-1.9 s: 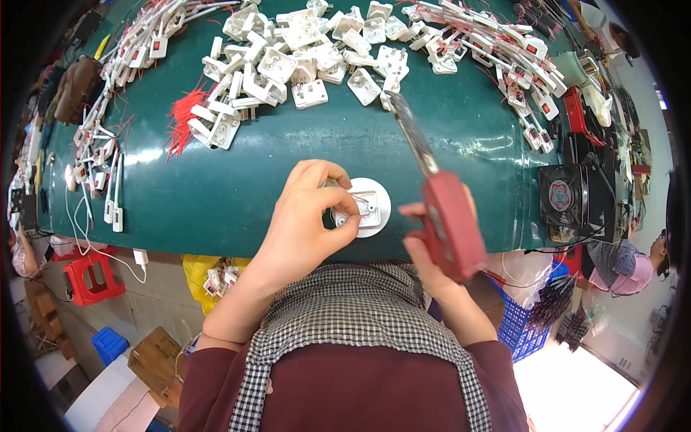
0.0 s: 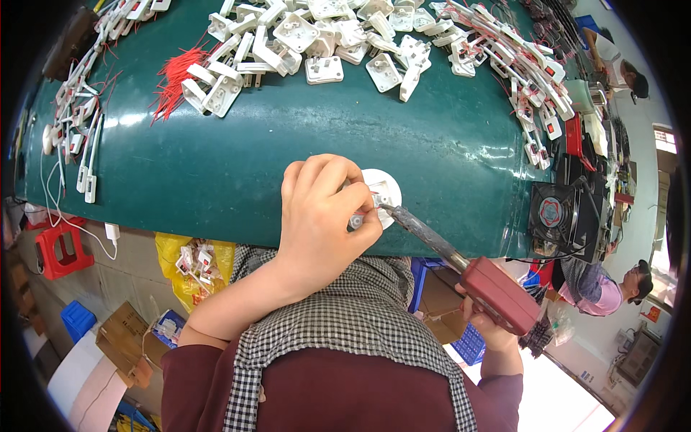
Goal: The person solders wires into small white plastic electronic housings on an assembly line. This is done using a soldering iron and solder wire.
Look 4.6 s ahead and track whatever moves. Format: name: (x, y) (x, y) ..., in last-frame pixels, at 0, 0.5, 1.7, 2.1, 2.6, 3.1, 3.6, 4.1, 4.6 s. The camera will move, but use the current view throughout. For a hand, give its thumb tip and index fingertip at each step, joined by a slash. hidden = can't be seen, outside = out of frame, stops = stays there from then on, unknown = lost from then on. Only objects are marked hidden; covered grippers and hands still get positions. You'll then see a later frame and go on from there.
red soldering gun: (480, 283) (480, 284) (520, 73) (493, 65) (544, 283) (489, 290) (484, 284) (483, 281) (479, 286)
left hand: (362, 213)/(358, 212) (361, 215)/(356, 214) (366, 226)/(359, 208) (361, 216)/(360, 203) stops
right hand: (458, 312)/(473, 272) (455, 317)/(480, 266) (496, 96)/(543, 65) (474, 87)/(520, 53) (523, 338)/(516, 271) (484, 334)/(490, 266) (460, 327)/(491, 265) (477, 325)/(481, 262) (450, 330)/(482, 261)

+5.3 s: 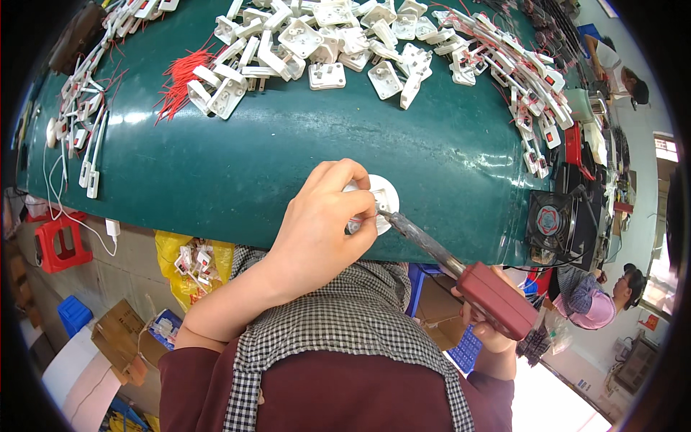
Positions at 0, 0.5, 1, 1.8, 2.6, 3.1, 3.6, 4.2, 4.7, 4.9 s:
red soldering gun: (479, 288) (477, 292) (480, 289) (507, 297) (516, 284) (542, 156) (456, 31) (539, 236) (517, 272) (528, 268)
white plastic plug housing: (379, 203) (380, 202) (380, 202) (370, 204) (365, 199) (370, 202) (148, 219) hidden hidden hidden
white plastic plug housing: (327, 76) (327, 76) (327, 76) (327, 76) (327, 76) (327, 76) (327, 76) (338, 136) (348, 189) (349, 186)
white switch stem with red wires: hidden hidden hidden hidden hidden hidden hidden (487, 213) (468, 238) (476, 230)
left hand: (364, 221)/(361, 220) (367, 221)/(360, 219) (367, 221)/(361, 219) (358, 217)/(354, 214) (359, 220)/(352, 209) (354, 214)/(379, 192) (151, 226)/(131, 194) (389, 94)/(391, 69) (365, 181)/(366, 176) (352, 175)/(349, 172)
right hand: (457, 337)/(489, 264) (452, 337)/(491, 261) (473, 328)/(486, 270) (497, 336)/(500, 273) (514, 314)/(503, 261) (502, 163)/(565, 148) (446, 61)/(474, 22) (494, 224)/(556, 231) (478, 259)/(533, 267) (492, 250)/(544, 255)

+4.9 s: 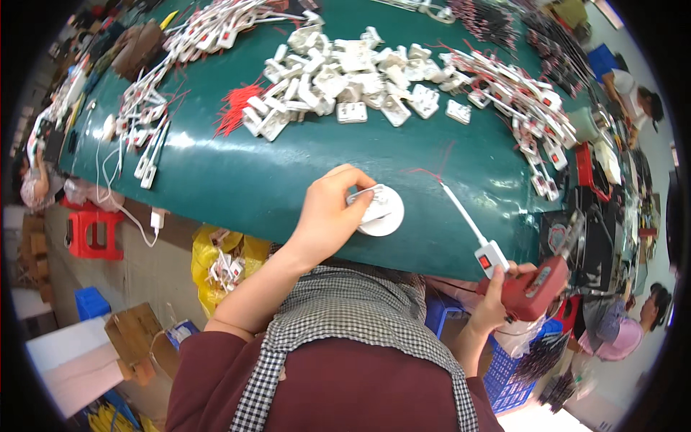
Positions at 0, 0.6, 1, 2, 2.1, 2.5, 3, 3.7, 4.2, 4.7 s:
red soldering gun: (538, 285) (546, 297) (541, 295) (532, 296) (531, 300) (543, 306) (545, 316) (488, 238) (466, 218) (450, 217)
white switch stem with red wires: (486, 251) (496, 257) (488, 260) (484, 262) (483, 267) (490, 260) (496, 268) (389, 240) (368, 242) (367, 243)
left hand: (373, 190)/(371, 189) (373, 195)/(375, 194) (375, 198)/(373, 195) (377, 224)/(400, 212) (372, 224)/(397, 214) (379, 207)/(390, 186) (377, 234)/(396, 208) (384, 259)/(405, 223) (390, 247)/(404, 213) (382, 236)/(396, 221)
right hand: (501, 269)/(553, 272) (510, 278)/(560, 279) (499, 279)/(557, 284) (489, 279)/(554, 291) (488, 282)/(553, 296) (500, 281)/(551, 287) (504, 283)/(530, 290) (413, 259)/(456, 221) (398, 236)/(492, 193) (392, 237)/(480, 195)

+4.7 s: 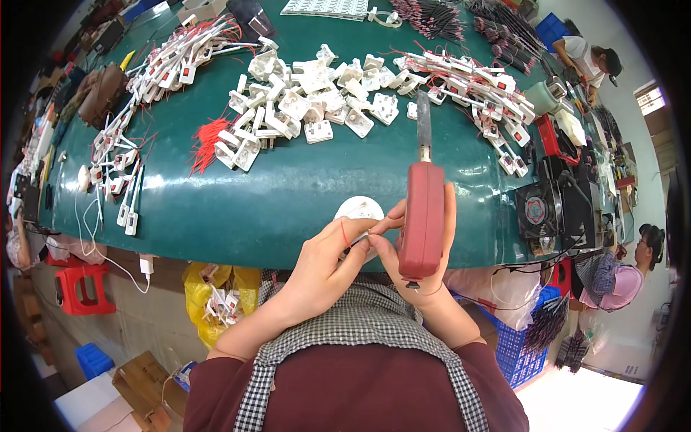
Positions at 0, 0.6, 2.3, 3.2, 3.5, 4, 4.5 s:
red soldering gun: (422, 211) (432, 229) (448, 306) (445, 300) (468, 308) (448, 203) (399, 197)
white switch stem with red wires: (351, 251) (329, 252) (284, 250) (283, 250) (283, 250) (280, 248) (328, 211)
left hand: (363, 242)/(373, 226) (354, 248)/(349, 245) (351, 225)/(351, 221) unknown
right hand: (373, 241)/(445, 184) (368, 246)/(436, 195) (415, 333)/(438, 293) (414, 333)/(435, 290) (434, 331)/(441, 311) (403, 256)/(415, 203) (363, 237)/(391, 173)

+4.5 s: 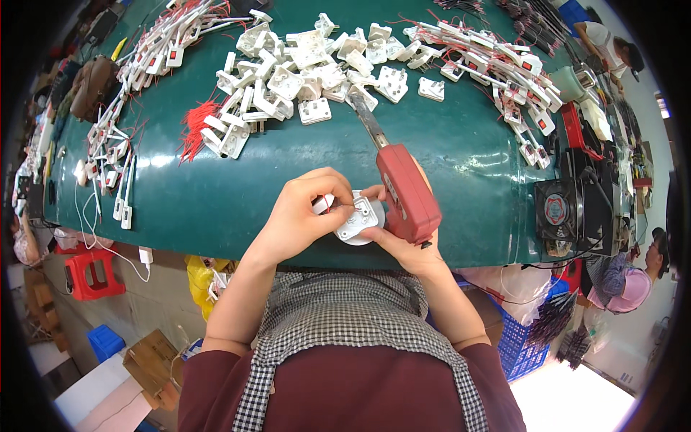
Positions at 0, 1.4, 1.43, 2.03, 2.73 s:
red soldering gun: (405, 189) (485, 281) (486, 284) (476, 301) (474, 299)
white switch stem with red wires: (323, 204) hidden hidden (274, 249) (275, 250)
left hand: (345, 212)/(345, 204) (349, 227)/(347, 222) (352, 223)/(349, 219) (357, 229)/(350, 227) (357, 230)/(350, 228)
right hand: (362, 234)/(397, 160) (425, 295)/(455, 263) (428, 304)/(458, 270) (449, 334)/(468, 285) (447, 338)/(471, 286)

